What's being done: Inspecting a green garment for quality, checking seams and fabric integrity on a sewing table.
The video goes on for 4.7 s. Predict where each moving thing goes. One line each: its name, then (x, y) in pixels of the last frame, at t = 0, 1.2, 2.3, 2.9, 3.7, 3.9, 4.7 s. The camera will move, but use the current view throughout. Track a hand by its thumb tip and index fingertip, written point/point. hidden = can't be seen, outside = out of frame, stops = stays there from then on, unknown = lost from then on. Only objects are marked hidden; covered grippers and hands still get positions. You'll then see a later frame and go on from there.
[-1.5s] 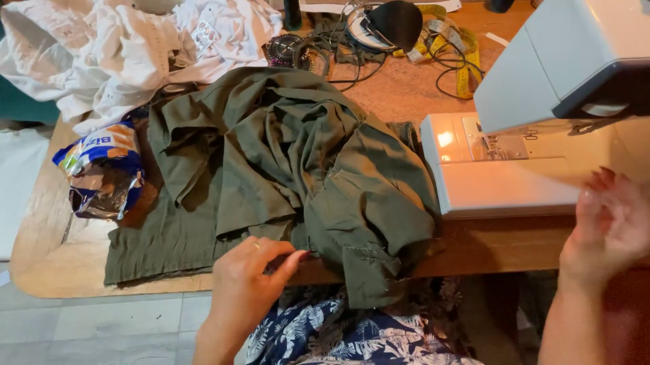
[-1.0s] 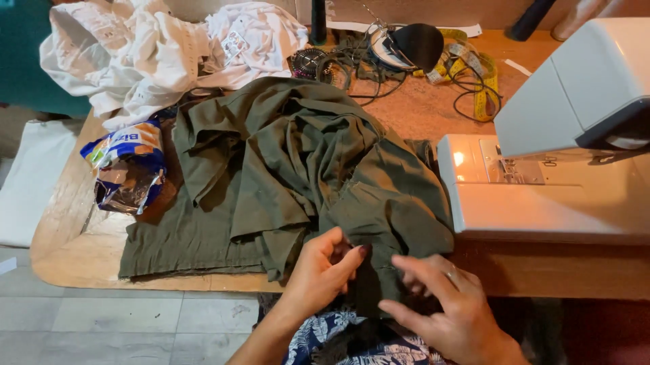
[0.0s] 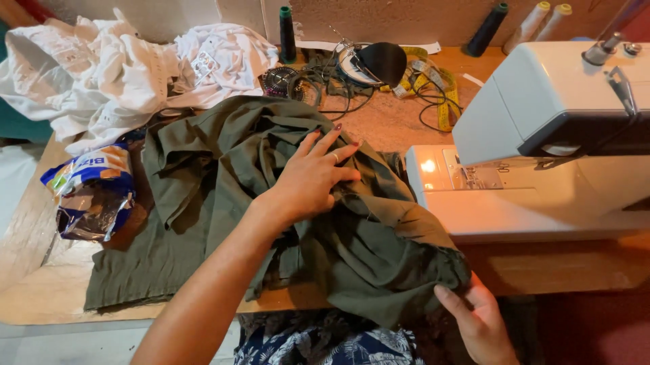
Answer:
olive green garment: (335, 218) (156, 120) (270, 231) (257, 239) (274, 236) stops
loose white thread: hidden hidden (268, 327) (268, 327) (170, 276) (168, 264) (171, 261)
right hand: (440, 289)/(435, 265) (389, 154)/(356, 131) (325, 299)/(325, 288) (345, 309)/(337, 294) (348, 309)/(340, 296) (345, 307)/(337, 295) (346, 306)/(336, 292)

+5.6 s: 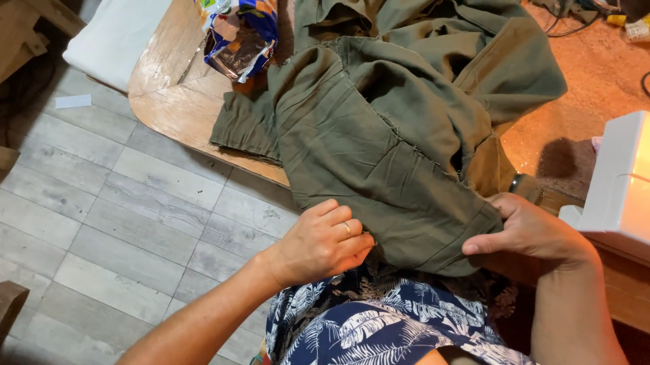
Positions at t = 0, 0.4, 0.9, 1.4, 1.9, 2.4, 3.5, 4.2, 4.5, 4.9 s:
olive green garment: (401, 142) (401, 142) (404, 142) (396, 139) (406, 134) (406, 134) (398, 142) (404, 130) (406, 126) (412, 127)
left hand: (375, 242)/(365, 240) (337, 260)/(326, 258) (198, 232)/(199, 232) (147, 246)/(124, 228) (169, 214)/(164, 229) (262, 194)/(258, 220) (303, 218)/(299, 227) (196, 211)/(168, 184) (181, 189)/(177, 176) (215, 221)/(222, 195)
right hand: (464, 248)/(450, 228) (465, 249)/(453, 229) (464, 248)/(444, 224) (465, 250)/(450, 232) (490, 260)/(465, 237) (507, 243)/(471, 230) (502, 233)/(510, 224) (495, 224)/(505, 218) (495, 220)/(505, 216) (498, 218)/(508, 213)

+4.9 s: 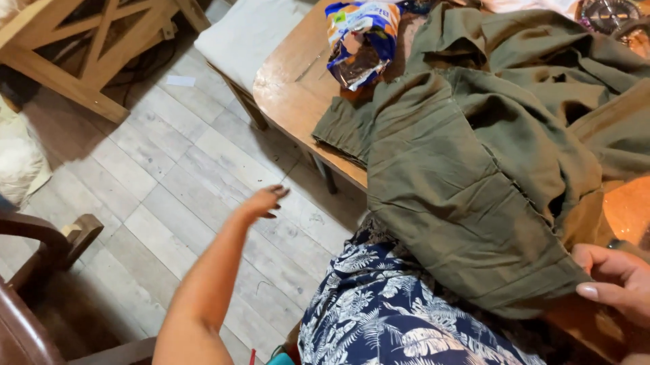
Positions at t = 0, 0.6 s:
olive green garment: (498, 172) (482, 178)
left hand: (275, 214)/(288, 193) (394, 303)/(399, 302)
right hand: (580, 287)/(591, 285) (566, 297)/(578, 291)

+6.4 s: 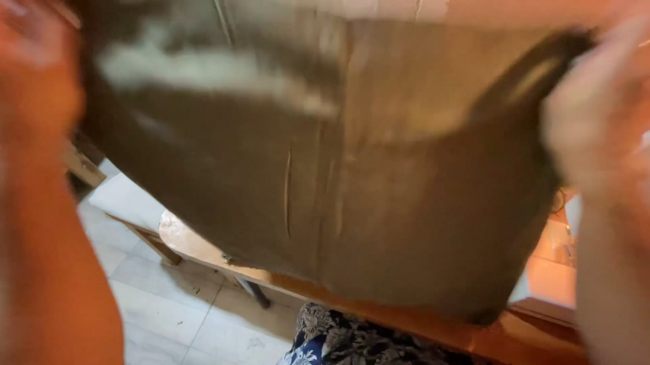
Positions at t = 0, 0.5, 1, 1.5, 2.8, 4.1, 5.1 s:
olive green garment: (325, 152) (318, 234) (323, 238) (321, 238) (321, 247) (325, 245) (325, 241)
left hand: (44, 43)/(27, 0) (200, 168)/(202, 182) (194, 231)/(196, 238) (162, 191)/(168, 210) (183, 219)/(154, 248) (176, 209)/(166, 240) (191, 153)/(182, 178)
right hand: (637, 53)/(638, 37) (437, 163)/(443, 158) (427, 262)/(459, 275) (453, 256)/(470, 277) (437, 238)/(455, 255) (448, 246)/(467, 268) (443, 186)/(449, 207)

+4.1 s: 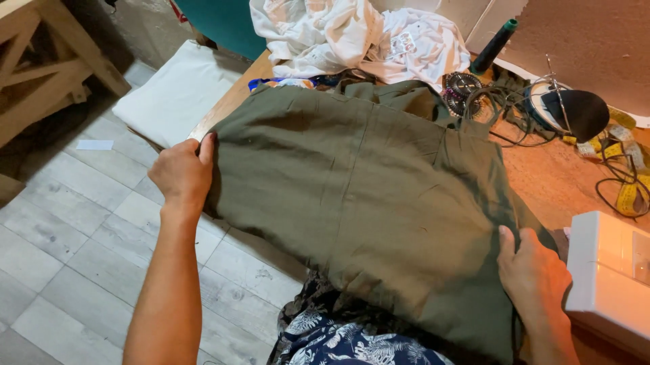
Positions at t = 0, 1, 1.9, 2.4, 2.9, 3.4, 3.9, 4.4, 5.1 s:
olive green garment: (366, 203) (365, 197) (379, 186) (392, 204) (451, 111) (430, 139) (401, 189) (401, 187) (402, 193)
left hand: (208, 134)/(196, 167) (230, 71)/(217, 100) (223, 41)/(228, 37) (242, 103)/(247, 83) outside (235, 54)/(262, 33) (219, 191)/(229, 187) (247, 201)/(249, 177) (250, 195)/(251, 186)
right hand: (506, 229)/(519, 256) (514, 159)/(514, 185) (614, 149)/(600, 171) (617, 156)/(605, 168) unknown

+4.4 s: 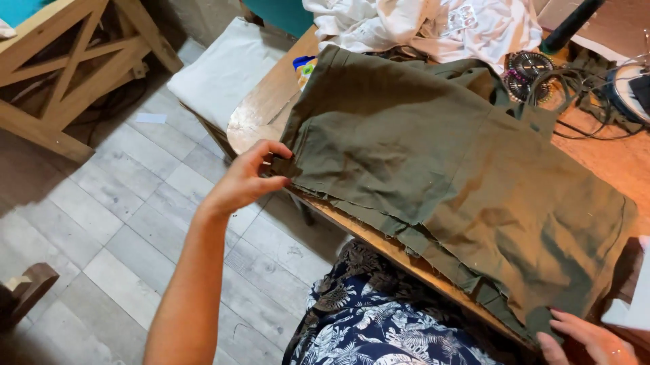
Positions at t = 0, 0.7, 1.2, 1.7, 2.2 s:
olive green garment: (447, 177) (448, 184) (450, 187) (449, 182) (428, 169)
left hand: (286, 181)/(289, 157) (289, 175)/(290, 166) (282, 173)/(284, 165) (338, 110)/(312, 82) (350, 247)/(358, 252)
right hand: (539, 333)/(547, 316) (541, 341)/(551, 325) (560, 358)/(565, 352) (534, 151)/(542, 129) (465, 101)/(471, 80)

